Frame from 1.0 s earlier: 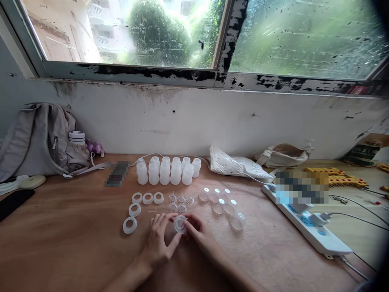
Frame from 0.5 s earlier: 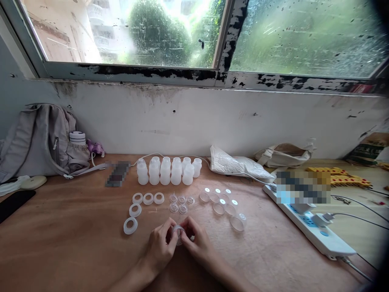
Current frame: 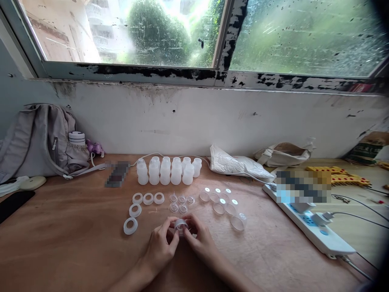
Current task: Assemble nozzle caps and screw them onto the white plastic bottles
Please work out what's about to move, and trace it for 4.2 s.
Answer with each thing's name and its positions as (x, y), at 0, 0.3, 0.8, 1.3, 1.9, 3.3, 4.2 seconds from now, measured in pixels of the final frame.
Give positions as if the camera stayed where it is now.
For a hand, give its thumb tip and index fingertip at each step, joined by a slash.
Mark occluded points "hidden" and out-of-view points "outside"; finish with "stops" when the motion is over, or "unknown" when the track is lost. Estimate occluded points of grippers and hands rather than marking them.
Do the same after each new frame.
left hand: (179, 231)/(182, 223) (178, 230)/(180, 222) (177, 230)/(179, 223) (177, 231)/(179, 224) (177, 231)/(180, 225) (177, 231)/(179, 224) (178, 226)/(178, 232)

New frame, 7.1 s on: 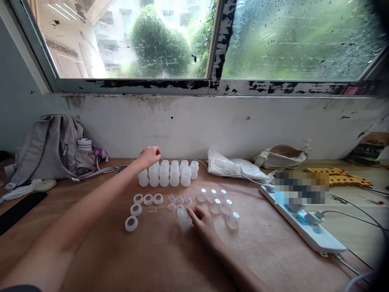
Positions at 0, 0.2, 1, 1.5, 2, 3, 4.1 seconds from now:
white screw collar ring: (182, 217) (182, 215) (189, 208) (186, 208) (183, 213) (181, 213) (180, 215)
clear silicone nozzle: (187, 215) (187, 214) (193, 206) (191, 206) (188, 211) (186, 212) (185, 213)
white plastic bottle: (155, 165) (155, 165) (154, 162) (155, 151) (164, 218) (167, 220) (166, 222)
left hand: (160, 156)/(160, 157) (158, 156)/(156, 155) (159, 153)/(154, 151) (159, 150)/(157, 142) (167, 219)/(173, 208) (169, 227)/(167, 211) (169, 228)/(167, 217)
right hand: (188, 208)/(193, 219) (189, 208)/(194, 218) (196, 204)/(199, 214) (194, 204)/(197, 214) (190, 207)/(194, 217) (189, 211)/(189, 212) (188, 211)/(188, 213)

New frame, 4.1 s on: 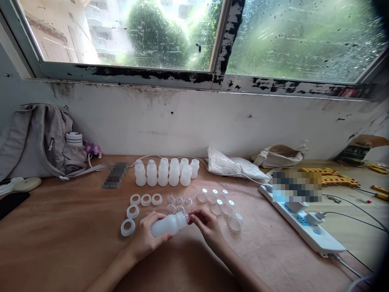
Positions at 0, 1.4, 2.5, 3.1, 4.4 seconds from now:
white screw collar ring: (182, 219) (187, 230) (190, 238) (181, 221) (177, 209)
clear silicone nozzle: (187, 217) hidden hidden hidden (185, 204)
white plastic bottle: (166, 226) (170, 235) (171, 248) (171, 243) (164, 218)
left hand: (171, 234)/(168, 221) (171, 245)/(171, 228) (179, 248)/(178, 247) (179, 243)/(180, 239) (166, 225)/(164, 207)
right hand: (191, 214)/(190, 216) (183, 225)/(184, 227) (188, 232)/(181, 220) (181, 224)/(175, 220) (201, 199)/(200, 191)

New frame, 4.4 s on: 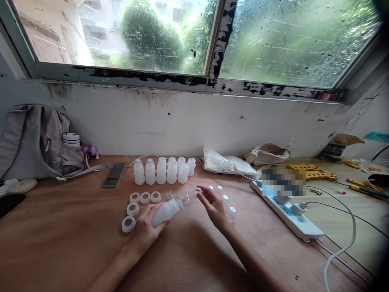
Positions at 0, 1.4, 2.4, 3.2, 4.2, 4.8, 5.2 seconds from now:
white screw collar ring: (177, 204) (186, 226) (184, 218) (172, 214) (147, 122) hidden hidden
clear silicone nozzle: (184, 200) (192, 225) (190, 216) (171, 207) hidden hidden hidden
white plastic bottle: (164, 213) (170, 230) (171, 226) (171, 223) (151, 138) (152, 161) (153, 161)
clear dome cap: (199, 193) (192, 225) (190, 216) (172, 209) (146, 117) (149, 135) (151, 144)
left hand: (166, 219)/(165, 203) (173, 239)/(174, 218) (173, 234)/(173, 215) (177, 237)/(173, 215) (151, 121)/(147, 115) (153, 152)/(152, 150) unknown
right hand: (199, 194)/(197, 187) (190, 211)/(189, 227) (192, 207)/(183, 210) (187, 222)/(178, 213) (184, 218)/(181, 214) stops

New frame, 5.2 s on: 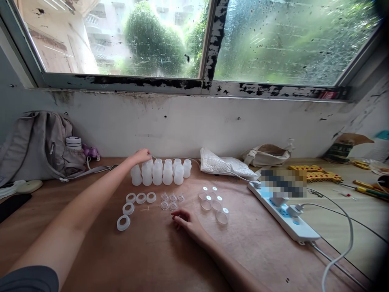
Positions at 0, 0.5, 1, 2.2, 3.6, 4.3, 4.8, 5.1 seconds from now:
clear dome cap: (145, 147) (148, 156) stops
white screw collar ring: (123, 223) (123, 223) (125, 222) (165, 220) (169, 223) (168, 231) (168, 223) (168, 224)
clear silicone nozzle: (173, 206) (173, 206) (173, 206) (168, 220) (172, 226) (169, 232) (168, 227) (168, 227)
right hand: (174, 217)/(172, 215) (175, 215)/(173, 214) (181, 211)/(174, 207) (171, 222)/(170, 221) (172, 225)/(175, 224) (169, 226)/(171, 227) (168, 225)/(168, 220) (168, 226)/(169, 222)

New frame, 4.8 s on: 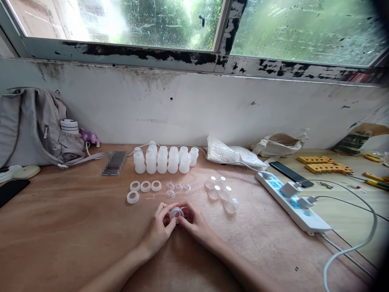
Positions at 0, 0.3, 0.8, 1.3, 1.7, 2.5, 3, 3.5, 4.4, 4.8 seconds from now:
left hand: (176, 218)/(180, 205) (176, 218)/(180, 204) (176, 218)/(179, 205) (175, 219)/(180, 205) (177, 214)/(179, 206) (177, 212)/(179, 212) (177, 210)/(177, 212) (176, 212)/(176, 214) (178, 216)/(177, 212) (174, 212)/(173, 206)
right hand: (177, 216)/(177, 210) (176, 217)/(177, 212) (177, 217)/(177, 212) (177, 218)/(178, 213) (178, 210)/(179, 209) (179, 211)/(180, 213) (178, 209)/(179, 212) (177, 211)/(180, 215) (178, 212)/(180, 215) (181, 206)/(178, 201)

